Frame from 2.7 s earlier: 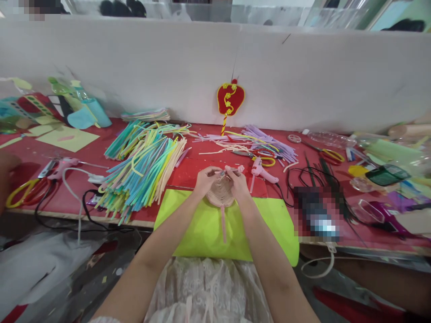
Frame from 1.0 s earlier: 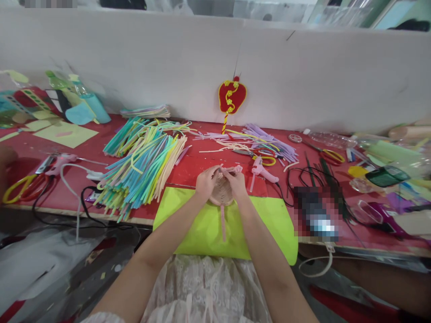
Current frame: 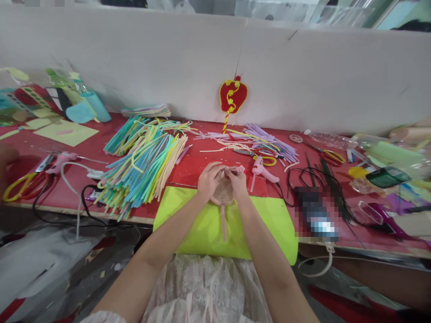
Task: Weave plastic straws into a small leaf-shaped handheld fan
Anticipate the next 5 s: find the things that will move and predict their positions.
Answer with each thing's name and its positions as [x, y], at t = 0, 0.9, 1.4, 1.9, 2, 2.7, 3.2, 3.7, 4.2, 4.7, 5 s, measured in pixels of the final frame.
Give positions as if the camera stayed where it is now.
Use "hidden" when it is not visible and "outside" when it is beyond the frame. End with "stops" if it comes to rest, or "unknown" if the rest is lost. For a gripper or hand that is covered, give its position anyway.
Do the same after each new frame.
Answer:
pink pipe cleaner with flower-shaped end: [230, 169] [229, 169] [233, 167] [230, 166] [228, 166] [221, 163] [224, 165] stops

